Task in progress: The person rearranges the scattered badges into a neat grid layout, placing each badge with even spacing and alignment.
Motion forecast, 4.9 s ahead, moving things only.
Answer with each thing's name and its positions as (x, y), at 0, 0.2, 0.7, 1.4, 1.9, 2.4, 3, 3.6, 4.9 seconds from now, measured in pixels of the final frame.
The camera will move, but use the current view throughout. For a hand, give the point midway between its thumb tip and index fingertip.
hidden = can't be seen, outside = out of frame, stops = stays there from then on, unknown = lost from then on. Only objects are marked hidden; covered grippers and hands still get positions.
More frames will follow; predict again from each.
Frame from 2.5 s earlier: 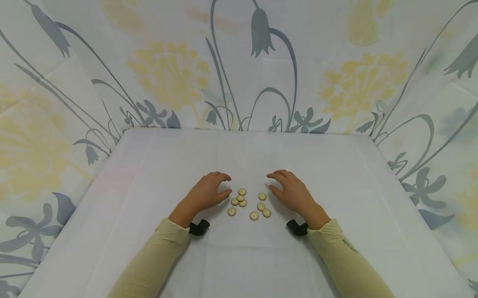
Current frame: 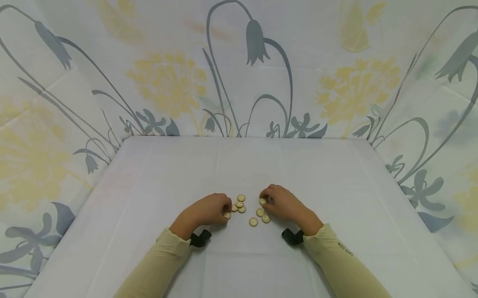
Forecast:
round cream badge: (262, 201) (264, 198) (271, 192) (287, 181) (297, 177) (306, 176) (314, 176) (318, 177) (319, 178)
right hand: (263, 202) (265, 198) (271, 191) (287, 181) (297, 177) (306, 175) (314, 175) (318, 176) (319, 177)

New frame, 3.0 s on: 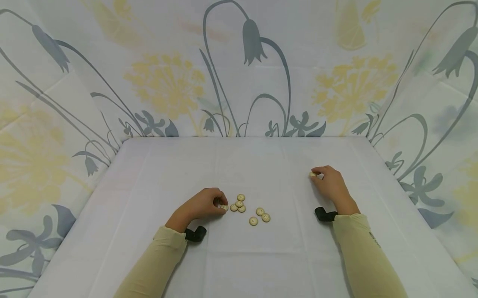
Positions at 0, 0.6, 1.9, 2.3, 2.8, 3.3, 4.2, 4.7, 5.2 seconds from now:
right hand: (313, 173) (318, 174) (319, 175) (318, 174) (313, 173) (302, 174) (281, 184) (276, 191) (270, 202)

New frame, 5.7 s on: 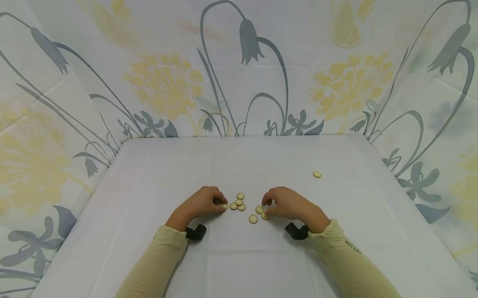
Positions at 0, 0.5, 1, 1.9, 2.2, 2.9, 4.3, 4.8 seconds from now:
round cream badge: (265, 216) (265, 216) (264, 215) (268, 206) (270, 202) (275, 194) (291, 179) (298, 176)
right hand: (267, 210) (267, 216) (266, 216) (271, 207) (272, 203) (277, 195) (291, 180) (297, 176)

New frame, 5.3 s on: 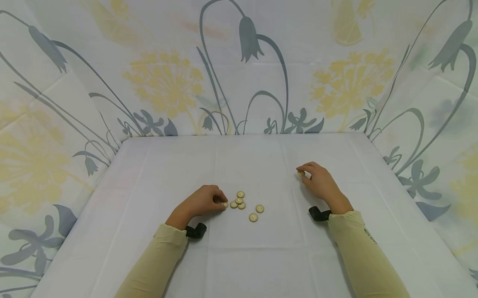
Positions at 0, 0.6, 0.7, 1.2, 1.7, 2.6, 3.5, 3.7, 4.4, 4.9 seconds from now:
right hand: (301, 172) (305, 171) (305, 170) (308, 170) (309, 171) (310, 172) (304, 170) (301, 171) (286, 177) (278, 183)

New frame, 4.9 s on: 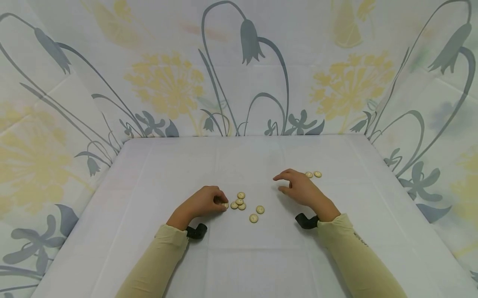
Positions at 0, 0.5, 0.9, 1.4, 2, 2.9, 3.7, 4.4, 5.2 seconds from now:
round cream badge: (260, 209) (260, 209) (260, 209) (260, 209) (259, 209) (262, 207) (274, 191) (282, 185) (291, 180)
right hand: (278, 184) (270, 191) (265, 199) (261, 206) (261, 211) (262, 209) (273, 191) (283, 186) (291, 179)

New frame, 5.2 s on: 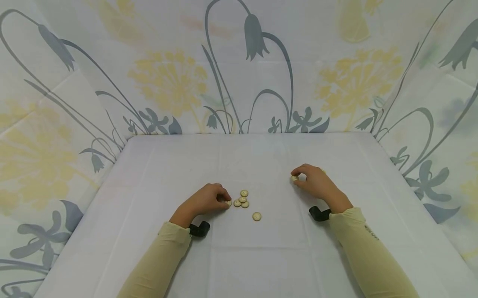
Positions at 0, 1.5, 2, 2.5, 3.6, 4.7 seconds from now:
round cream badge: (294, 178) (302, 174) stops
right hand: (295, 177) (303, 173) (304, 173) (304, 174) (296, 175) (278, 187)

